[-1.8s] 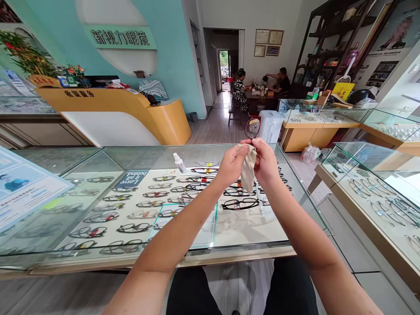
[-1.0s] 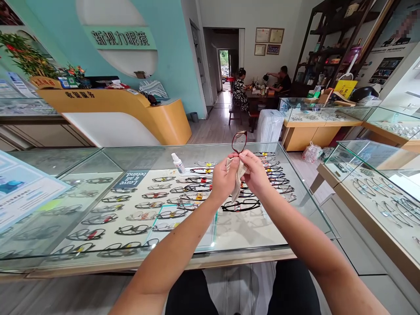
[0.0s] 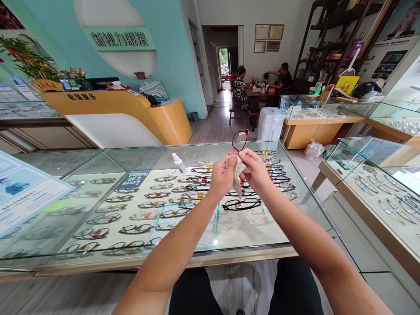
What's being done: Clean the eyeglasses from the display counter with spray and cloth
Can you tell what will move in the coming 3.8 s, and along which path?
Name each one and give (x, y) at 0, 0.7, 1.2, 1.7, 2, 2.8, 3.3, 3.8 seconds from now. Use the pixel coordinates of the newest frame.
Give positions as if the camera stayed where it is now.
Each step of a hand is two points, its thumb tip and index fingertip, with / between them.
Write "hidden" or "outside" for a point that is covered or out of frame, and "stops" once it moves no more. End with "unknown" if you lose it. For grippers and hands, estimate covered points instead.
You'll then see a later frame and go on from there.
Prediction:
dark red framed eyeglasses: (239, 151) (243, 149) (242, 149) (242, 148) (240, 149) (235, 159) stops
beige cleaning cloth: (238, 175) (238, 173) (239, 172) (237, 173) (240, 173) (224, 166) (220, 167) (224, 167)
left hand: (237, 154)/(241, 158) (244, 161)/(246, 162) (246, 162)/(246, 160) (242, 160)/(246, 161) (237, 154)/(244, 159) (215, 144)/(223, 154) (221, 145)/(223, 156) (230, 150)/(227, 153)
right hand: (239, 152)/(241, 159) (243, 149)/(243, 155) (243, 148)/(242, 155) (242, 150)/(242, 156) (240, 151)/(241, 158) (236, 158)/(236, 162) (234, 163)/(237, 169) (233, 162)/(235, 166)

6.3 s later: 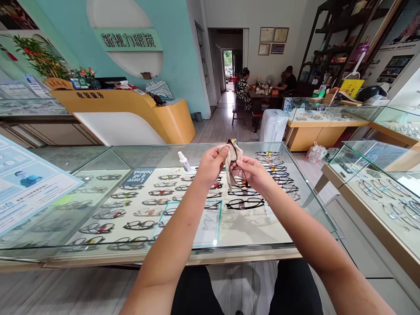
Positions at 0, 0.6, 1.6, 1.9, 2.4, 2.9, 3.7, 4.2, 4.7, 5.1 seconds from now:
dark red framed eyeglasses: (235, 162) (235, 162) (242, 157) (245, 156) (248, 160) (246, 158) (238, 104) (235, 88) (244, 83) (246, 89)
beige cleaning cloth: (232, 161) (230, 161) (222, 165) (225, 169) (229, 160) (227, 163) (201, 124) (197, 119) (191, 112) (198, 113)
left hand: (232, 148)/(235, 152) (237, 154)/(236, 152) (215, 137)/(221, 148) (220, 140)/(221, 149) (248, 165)/(235, 141) (243, 163)/(226, 146) (231, 117)/(194, 97) unknown
right hand: (236, 162)/(235, 167) (236, 163)/(235, 168) (243, 157)/(244, 164) (248, 155)/(246, 160) (251, 158)/(252, 164) (253, 152)/(252, 157) (258, 119)/(272, 93) (260, 110)/(277, 77) (270, 105)/(286, 75) (271, 107)/(282, 82)

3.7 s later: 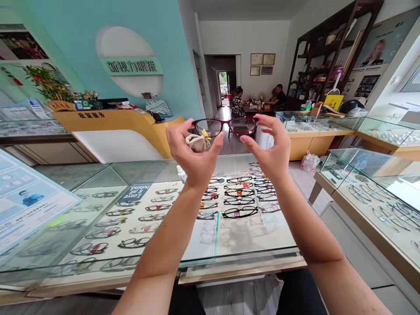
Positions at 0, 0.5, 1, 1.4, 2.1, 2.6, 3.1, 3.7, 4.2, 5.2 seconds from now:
dark red framed eyeglasses: (226, 126) (223, 116) (229, 113) (231, 116) stops
beige cleaning cloth: (198, 143) (194, 139) (190, 135) (195, 135) (195, 132) (192, 135) (193, 136) (197, 133) (202, 138) (201, 135)
right hand: (242, 138)/(252, 117) (242, 131)/(253, 108) (249, 127)/(259, 106) (251, 128)/(259, 110) (246, 127)/(254, 111) (247, 128)/(252, 111) (248, 128)/(252, 108) (248, 127)/(251, 106) (249, 130)/(253, 106) (254, 136)/(251, 110)

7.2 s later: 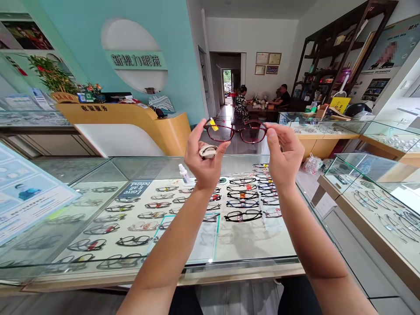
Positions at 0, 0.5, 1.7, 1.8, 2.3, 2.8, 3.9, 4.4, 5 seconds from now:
dark red framed eyeglasses: (236, 131) (235, 158) (235, 160) (235, 160) (234, 160) (233, 160) (235, 162) (237, 167) (237, 169)
beige cleaning cloth: (207, 152) (215, 172) (214, 175) (214, 174) (212, 174) (223, 192) (207, 186) stops
left hand: (227, 140)/(204, 123) (229, 166)/(213, 154) (230, 167)/(214, 156) (230, 166)/(213, 155) (230, 165)/(213, 157) (225, 159)/(226, 163) (204, 152)/(205, 162) stops
right hand: (271, 130)/(265, 126) (258, 156)/(256, 154) (256, 156)/(253, 156) (256, 156)/(253, 156) (254, 157)/(253, 161) (241, 169)/(240, 164) (239, 168)/(239, 168) (241, 170)/(241, 168) (242, 168)/(242, 170)

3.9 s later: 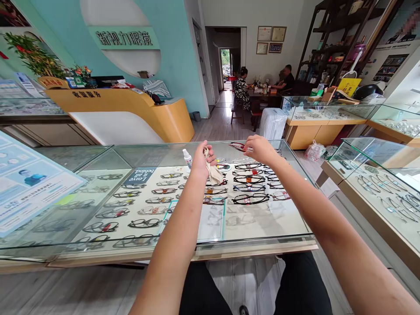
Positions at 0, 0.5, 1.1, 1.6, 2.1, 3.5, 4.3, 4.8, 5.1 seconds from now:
dark red framed eyeglasses: (241, 147) (242, 153) (242, 155) stops
beige cleaning cloth: (213, 171) (211, 171) (213, 171) (216, 172) (202, 198) (231, 165) (230, 163) (232, 164) (235, 165)
thin metal framed eyeglasses: (212, 201) (212, 201) (212, 201) (212, 201) (212, 201) (243, 156) (243, 153) (248, 153) (250, 152)
left hand: (209, 136)/(210, 147) (206, 138)/(207, 147) (209, 138)/(209, 148) (225, 146)/(217, 151) (204, 200)/(207, 197) (247, 157)/(239, 161) (246, 159)/(240, 156) (248, 161)/(244, 159) (251, 164)/(246, 160)
right hand: (245, 154)/(244, 153) (245, 156)/(245, 155) (247, 154)/(246, 156) (248, 160)/(263, 165) (249, 165)/(266, 169) (245, 161)/(247, 165) (259, 150)/(259, 155) (267, 146)/(274, 138) (252, 156)/(267, 140)

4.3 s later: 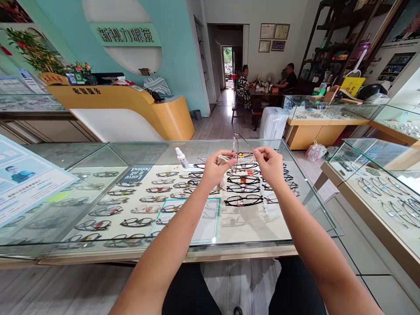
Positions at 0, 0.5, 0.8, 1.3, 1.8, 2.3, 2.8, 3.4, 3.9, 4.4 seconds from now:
beige cleaning cloth: (222, 164) (225, 165) (229, 165) (228, 165) (219, 161) (225, 163) (231, 166) (198, 171) (193, 172) (206, 178)
small white spray bottle: (182, 158) (182, 158) (182, 158) (182, 158) (182, 158) (182, 158) (182, 158) (180, 155) (180, 155) (209, 148)
thin metal framed eyeglasses: (236, 153) (242, 153) (244, 152) (247, 151) (237, 146) (241, 152) (245, 153) (254, 149) (255, 148) (257, 147)
left hand: (239, 159)/(234, 156) (241, 162)/(238, 160) (245, 165)/(240, 160) (243, 162)/(239, 160) (234, 154)/(229, 154) (241, 160)/(236, 158) (249, 170)/(239, 158) (188, 144)/(176, 153) (186, 146)/(183, 151) (214, 145)/(212, 147)
right hand: (253, 150)/(254, 156) (261, 146)/(269, 138) (246, 156)/(262, 140) (250, 157)/(259, 136) (253, 160)/(251, 147) (240, 162)/(237, 157) (238, 161)/(236, 167) (248, 153)/(243, 158) stops

